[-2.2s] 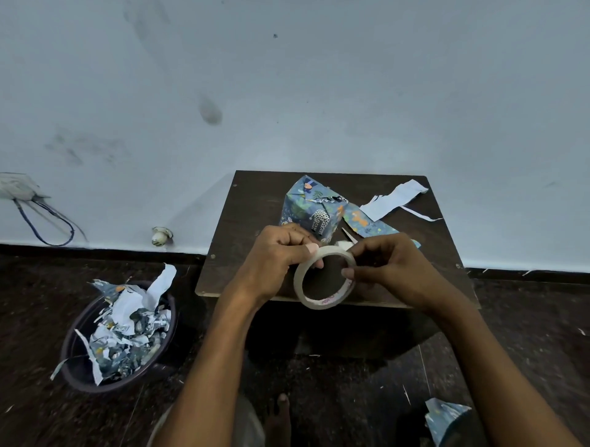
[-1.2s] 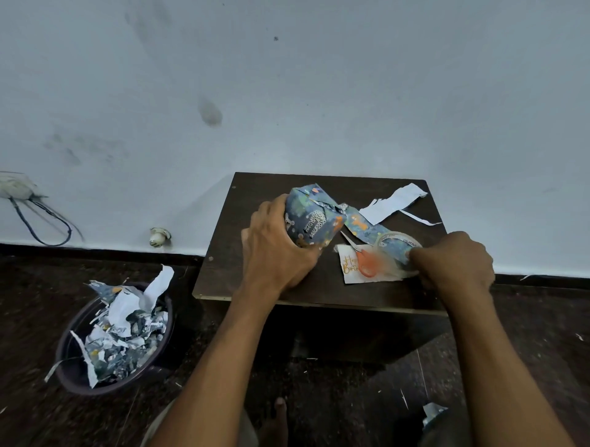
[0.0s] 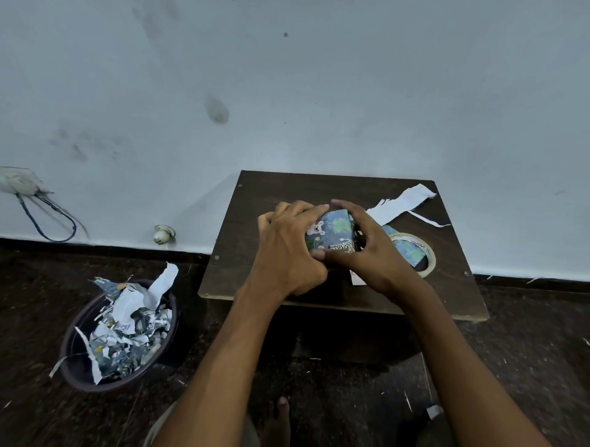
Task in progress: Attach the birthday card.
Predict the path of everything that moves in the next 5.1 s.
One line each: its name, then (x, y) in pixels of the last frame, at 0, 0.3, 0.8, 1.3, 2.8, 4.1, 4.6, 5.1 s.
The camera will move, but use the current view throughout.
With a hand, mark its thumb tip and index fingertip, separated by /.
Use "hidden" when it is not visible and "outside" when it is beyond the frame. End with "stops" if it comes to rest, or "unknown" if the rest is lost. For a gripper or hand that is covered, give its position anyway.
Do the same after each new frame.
clear tape roll: (411, 254) (411, 254) (411, 254) (411, 254) (411, 254) (383, 248) (372, 244) (359, 236)
gift box in blue patterned wrap: (331, 233) (311, 233) (289, 206) (273, 191) stops
orange-handled scissors: (372, 259) (372, 259) (372, 259) (372, 259) (372, 259) (371, 264) (362, 267) (351, 270)
blue wrapping paper strip: (398, 244) (398, 244) (398, 244) (398, 244) (398, 244) (398, 244) (398, 244) (344, 220)
left hand: (324, 259)/(324, 206) (310, 259)/(296, 203) (289, 230)/(259, 171) (273, 215)/(261, 182) (270, 223)/(259, 182) (361, 254)/(366, 241) (360, 251)/(365, 239) (349, 258)/(345, 243)
right hand: (315, 255)/(329, 207) (313, 244)/(326, 209) (289, 237)/(299, 188) (286, 203)/(291, 171) (277, 217)/(307, 176) (377, 258)/(386, 246) (366, 248)/(373, 239) (354, 256)/(356, 238)

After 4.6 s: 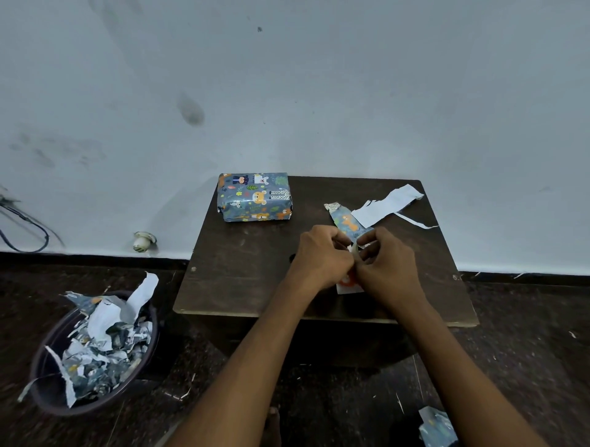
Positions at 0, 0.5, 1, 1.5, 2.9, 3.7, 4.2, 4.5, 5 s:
clear tape roll: (358, 251) (344, 242) (370, 238) (372, 235) (384, 230) stops
gift box in blue patterned wrap: (255, 196) (255, 196) (255, 196) (255, 196) (255, 196) (256, 196) (261, 200) (262, 210) (270, 230)
Happy Birthday card: (349, 284) (349, 284) (349, 284) (349, 284) (370, 256) (317, 220) (321, 218) (321, 215) (314, 204)
orange-handled scissors: (348, 277) (335, 281) (321, 262) (323, 260) (298, 270) stops
blue wrapping paper strip: (349, 224) (325, 231) (398, 251) stops
left hand: (345, 258)/(351, 245) (334, 266)/(330, 250) (312, 265)/(312, 245) (308, 253)/(311, 241) (340, 245)/(344, 242) (264, 218)/(223, 173) (267, 223)/(238, 186) (266, 231)/(262, 190) (274, 262)/(256, 204)
right hand: (352, 254)/(359, 245) (340, 263)/(341, 245) (372, 261)/(365, 241) (367, 262)/(362, 242) (374, 259)/(374, 258) (325, 221)/(333, 226) (327, 218)/(337, 223) (328, 215)/(336, 219) (326, 212)/(336, 215)

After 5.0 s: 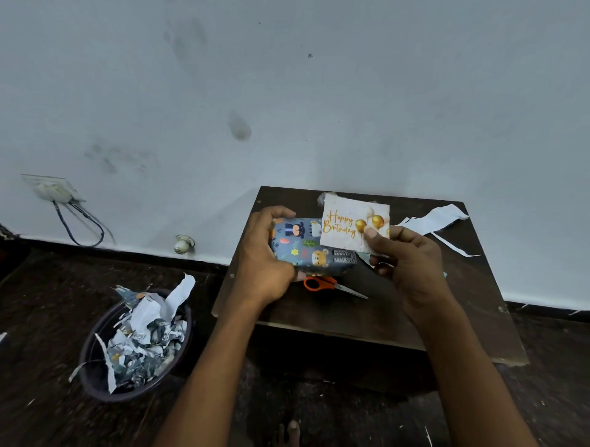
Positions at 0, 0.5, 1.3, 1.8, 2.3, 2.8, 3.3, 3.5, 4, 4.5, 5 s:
clear tape roll: (426, 255) (426, 255) (426, 255) (426, 255) (426, 255) (426, 255) (426, 255) (426, 255) (426, 255) (417, 258) (398, 254)
gift box in blue patterned wrap: (309, 245) (331, 250) (334, 245) (344, 244) (352, 244) (351, 245) (329, 247) (305, 243) (283, 246) (263, 242) (263, 242)
Happy Birthday card: (355, 224) (364, 250) (354, 246) (350, 242) (353, 240) (350, 243) (329, 243) (305, 240) (278, 234) (272, 228) (272, 228)
left hand: (310, 277)/(298, 220) (345, 276)/(335, 218) (331, 267)/(331, 214) (342, 270)/(327, 211) (349, 273)/(333, 210) (346, 278)/(331, 210) (316, 253)/(302, 215) (294, 248)/(282, 219) (271, 242)/(258, 224) (246, 224)/(230, 211) (287, 235)/(292, 218)
right hand: (365, 231)/(376, 236) (371, 251)/(387, 245) (359, 244)/(378, 248) (363, 242)/(390, 234) (367, 245)/(381, 219) (366, 248)/(373, 217) (351, 244)/(358, 214) (357, 243)/(365, 222) (364, 275)/(366, 258) (371, 267)/(369, 255) (399, 269)/(398, 269)

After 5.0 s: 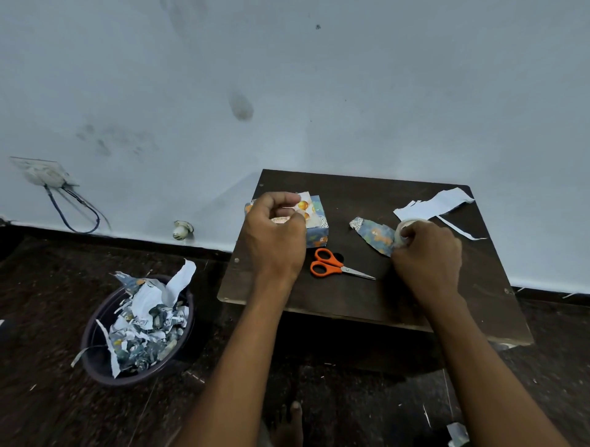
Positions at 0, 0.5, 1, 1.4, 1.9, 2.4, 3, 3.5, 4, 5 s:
clear tape roll: (408, 235) (333, 208) (352, 210) (342, 197) (372, 201) (342, 197) (359, 201) (356, 198) (349, 215) (352, 224)
left hand: (294, 217)/(299, 199) (332, 213)/(340, 204) (342, 244)/(353, 233) (350, 231)/(357, 217) (337, 238)/(356, 236) (335, 200)/(345, 194) (347, 238)/(355, 220) (331, 234)/(347, 225) (329, 194)/(334, 201) (319, 210)/(330, 217)
right hand: (405, 252)/(405, 251) (341, 236)/(345, 228) (362, 203)/(357, 205) (357, 198)/(350, 194) (352, 210)/(350, 213) (333, 245)/(331, 235) (363, 212)/(355, 215) (362, 212)/(349, 211) (365, 215)/(352, 230) (376, 234)/(350, 236)

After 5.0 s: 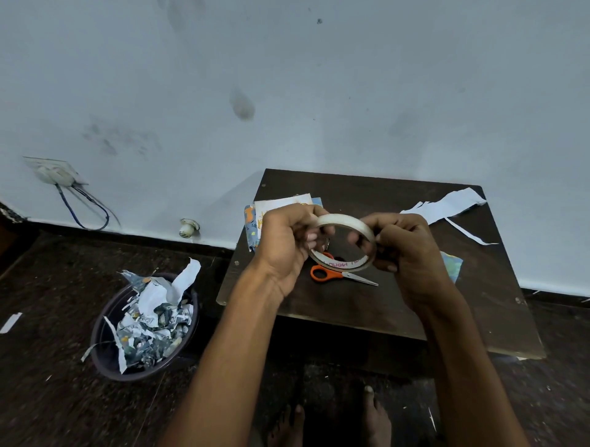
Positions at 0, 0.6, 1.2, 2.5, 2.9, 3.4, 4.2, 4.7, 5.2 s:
clear tape roll: (342, 242) (332, 242) (330, 238) (320, 225) (318, 218) (312, 227) (333, 248) (343, 238) (347, 242)
left hand: (317, 217)/(328, 225) (336, 199)/(328, 229) (332, 200)/(318, 225) (298, 186)/(292, 208) (285, 190)/(293, 213) (280, 184)/(303, 195) (320, 226)/(332, 235) (322, 231)/(341, 246) (334, 229)/(353, 247)
right hand: (376, 243)/(348, 245) (358, 235)/(346, 252) (357, 232)/(346, 249) (356, 235)/(330, 239) (353, 249)/(325, 238) (337, 239)/(322, 233) (352, 232)/(344, 249) (368, 213)/(365, 232) (362, 205)/(356, 227)

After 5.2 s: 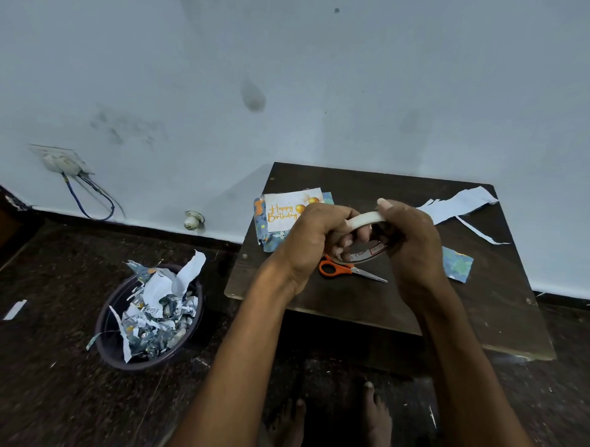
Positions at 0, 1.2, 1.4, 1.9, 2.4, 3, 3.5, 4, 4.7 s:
clear tape roll: (360, 237) (359, 241) (356, 241) (345, 241) (340, 245) (337, 245) (341, 242) (343, 243) (346, 244)
left hand: (348, 224)/(367, 242) (360, 219)/(356, 254) (355, 214)/(358, 249) (334, 219)/(339, 215) (329, 220)/(335, 216) (331, 223)/(331, 216) (346, 220)/(337, 237) (337, 224)/(326, 244) (343, 227)/(350, 249)
right hand: (377, 201)/(369, 222) (370, 207)/(367, 236) (368, 209)/(362, 237) (351, 233)/(344, 252) (357, 247)/(336, 254) (357, 251)/(331, 253) (353, 229)/(340, 244) (363, 247)/(341, 249) (358, 230)/(361, 254)

